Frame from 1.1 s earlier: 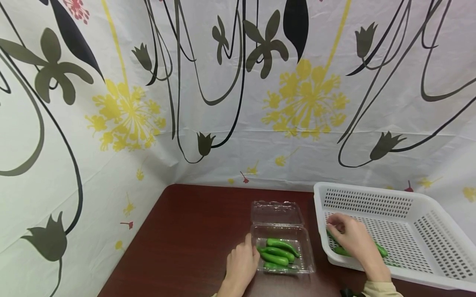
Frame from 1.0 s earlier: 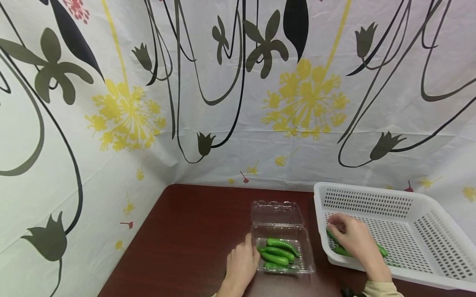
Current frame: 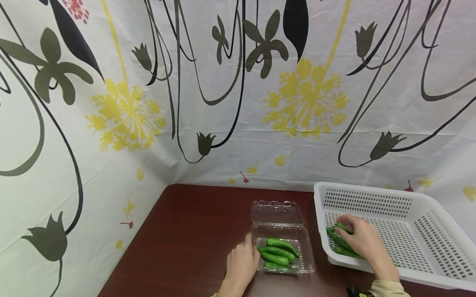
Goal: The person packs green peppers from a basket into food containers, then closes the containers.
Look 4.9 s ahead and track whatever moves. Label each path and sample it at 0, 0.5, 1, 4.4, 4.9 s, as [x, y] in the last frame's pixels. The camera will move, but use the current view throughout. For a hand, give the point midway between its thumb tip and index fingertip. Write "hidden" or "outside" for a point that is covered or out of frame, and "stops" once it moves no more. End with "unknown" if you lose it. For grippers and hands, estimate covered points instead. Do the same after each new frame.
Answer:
slender curved green pepper: [339, 240] [339, 240] [339, 240] hidden [341, 231]

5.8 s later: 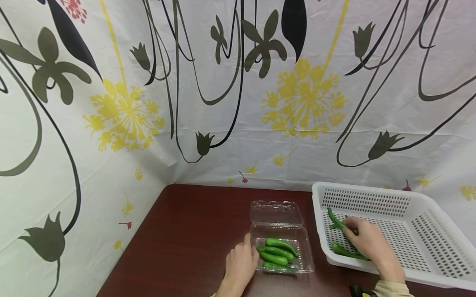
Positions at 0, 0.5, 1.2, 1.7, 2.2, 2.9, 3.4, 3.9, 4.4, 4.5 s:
slender curved green pepper: [336, 221] [332, 220] [326, 217] [321, 216] [317, 216] [307, 218] [302, 219] [297, 221] [291, 224] [290, 225]
right hand: [347, 227] [343, 227] [337, 227] [332, 226] [328, 225] [319, 225] [314, 225] [309, 226] [304, 229] [303, 229]

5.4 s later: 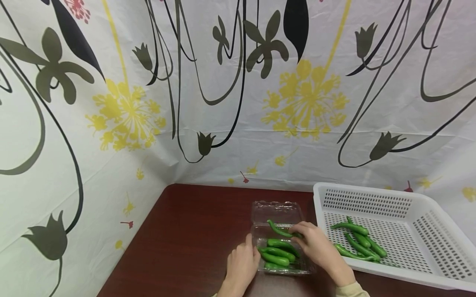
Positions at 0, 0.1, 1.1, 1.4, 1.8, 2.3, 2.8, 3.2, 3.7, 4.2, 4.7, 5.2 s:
slender curved green pepper: [282, 233] [280, 232] [275, 239] [274, 240] [273, 242] [273, 244] [272, 245] [273, 247] [273, 248] [274, 249] stops
right hand: [294, 236] [293, 236] [287, 242] [287, 243] [286, 245] [285, 248] [285, 249] [286, 251] [286, 251] [285, 251] [286, 247] [289, 242]

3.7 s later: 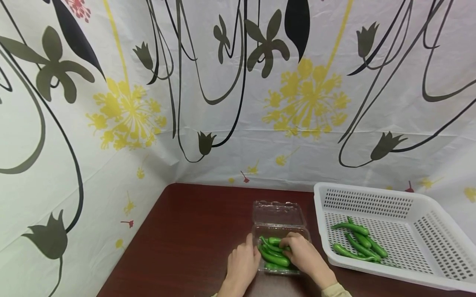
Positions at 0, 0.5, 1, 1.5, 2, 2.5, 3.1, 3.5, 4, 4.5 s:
right hand: [286, 251] [286, 251] [286, 247] [290, 242] [292, 237] [299, 232] [304, 230] [307, 228] [311, 228] [315, 226]

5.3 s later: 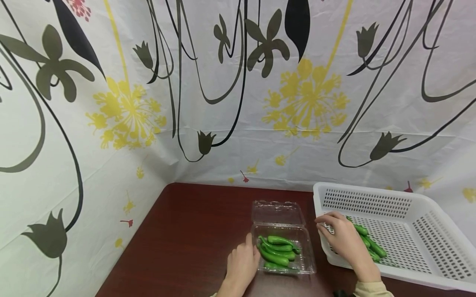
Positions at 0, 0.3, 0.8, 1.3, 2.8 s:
right hand: [321, 225] [324, 225] [327, 224] [330, 228] [331, 235]

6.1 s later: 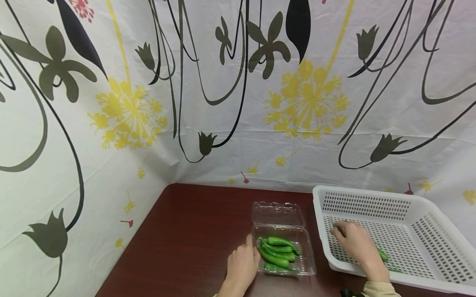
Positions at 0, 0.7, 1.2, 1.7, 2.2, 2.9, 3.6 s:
light green long-stemmed pepper: [337, 229] [336, 225] [329, 226] [333, 227] [330, 226] [323, 228] [315, 229]
right hand: [336, 229] [333, 224] [330, 228] [332, 228] [327, 224] [320, 225] [311, 227]

